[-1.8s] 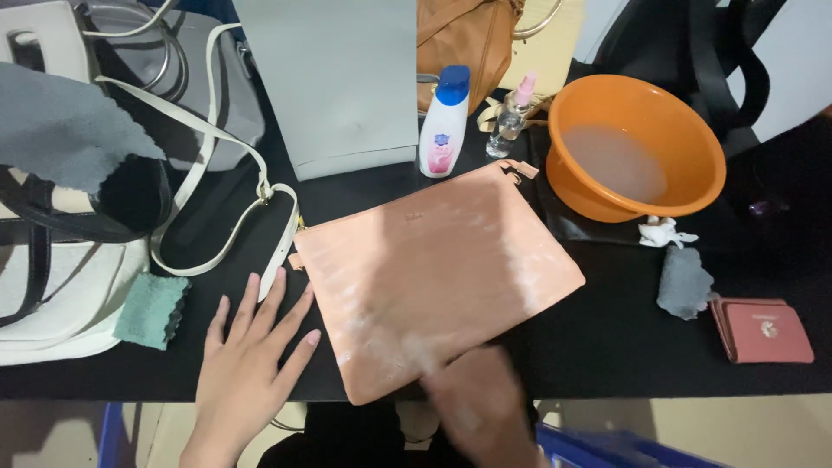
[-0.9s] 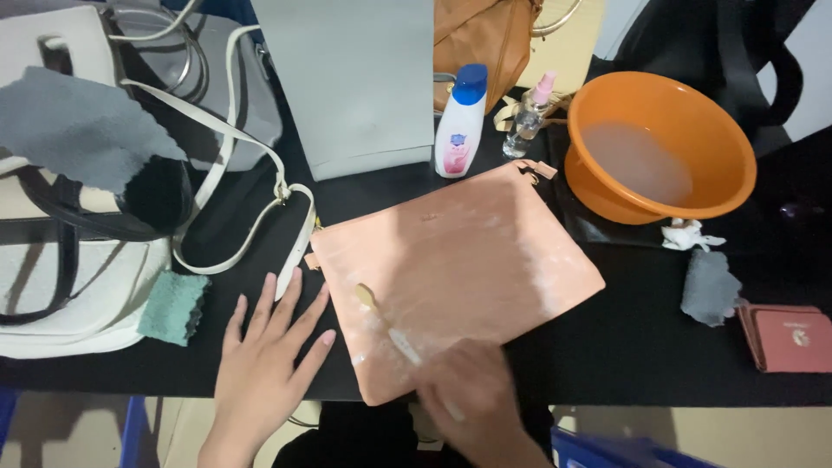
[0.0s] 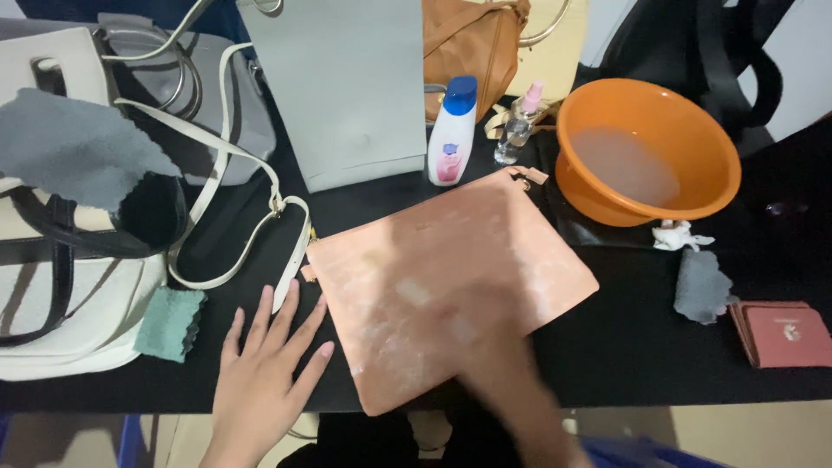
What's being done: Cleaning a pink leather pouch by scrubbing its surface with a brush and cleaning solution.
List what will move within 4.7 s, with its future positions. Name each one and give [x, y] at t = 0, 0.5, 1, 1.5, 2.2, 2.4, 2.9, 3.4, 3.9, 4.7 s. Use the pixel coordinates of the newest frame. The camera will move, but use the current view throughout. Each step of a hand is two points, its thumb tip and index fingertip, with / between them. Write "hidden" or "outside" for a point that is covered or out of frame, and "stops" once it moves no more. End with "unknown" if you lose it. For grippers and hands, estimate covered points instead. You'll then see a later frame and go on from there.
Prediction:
white toothbrush: [439, 309] [522, 253] [529, 271] [564, 253] [583, 340] [574, 379] [456, 440] [434, 414] [398, 381] [430, 317]
right hand: [441, 317]/[440, 309] [506, 262]/[506, 255] [521, 259]/[522, 271] [567, 283]/[571, 293] [603, 376]/[597, 373] [606, 406]/[600, 405] [479, 444]/[492, 454] [464, 434]/[468, 445] [427, 394]/[425, 383] [440, 313]/[445, 292]

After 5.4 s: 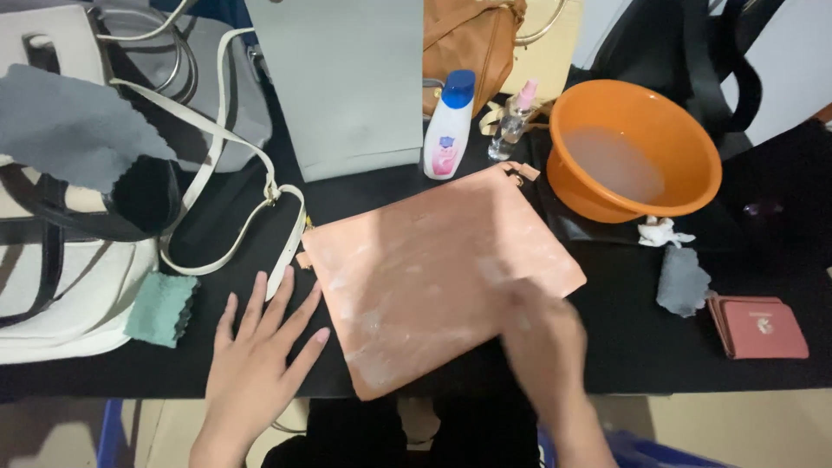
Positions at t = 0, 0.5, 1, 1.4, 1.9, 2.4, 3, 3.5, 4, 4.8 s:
white toothbrush: [512, 294] [478, 367] [478, 395] [527, 387] [512, 381] [552, 305] [497, 259] [442, 288] [441, 311] [505, 354]
right hand: [495, 312]/[493, 306] [494, 376]/[491, 374] [519, 405]/[516, 413] [550, 422]/[535, 411] [528, 412]/[518, 395] [563, 331]/[569, 329] [528, 278]/[524, 266] [443, 281]/[452, 293] [433, 329]/[445, 342] [512, 382]/[518, 371]

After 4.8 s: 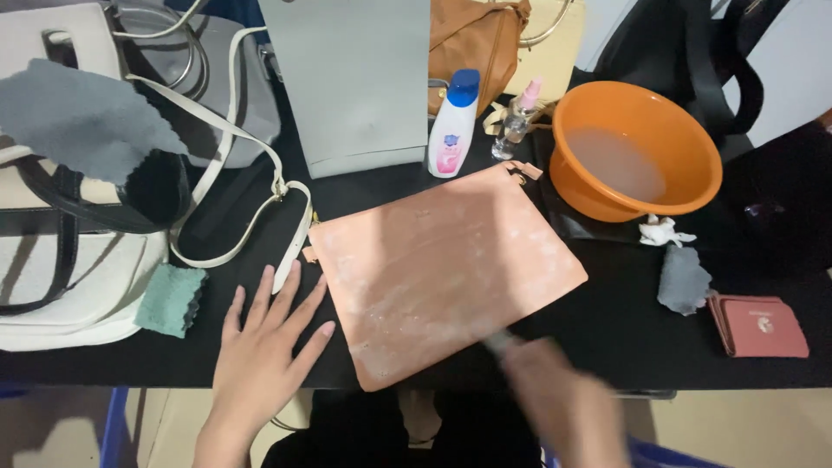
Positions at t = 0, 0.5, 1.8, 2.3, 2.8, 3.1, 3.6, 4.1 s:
white toothbrush: [504, 348] [537, 332] [417, 357] [525, 306] [526, 230] [462, 289] [555, 273] [460, 350]
right hand: [511, 376]/[517, 365] [545, 384]/[526, 347] [484, 381]/[445, 346] [521, 326]/[522, 328] [517, 251]/[521, 272] [472, 276]/[480, 274] [553, 303]/[549, 280] [511, 394]/[494, 340]

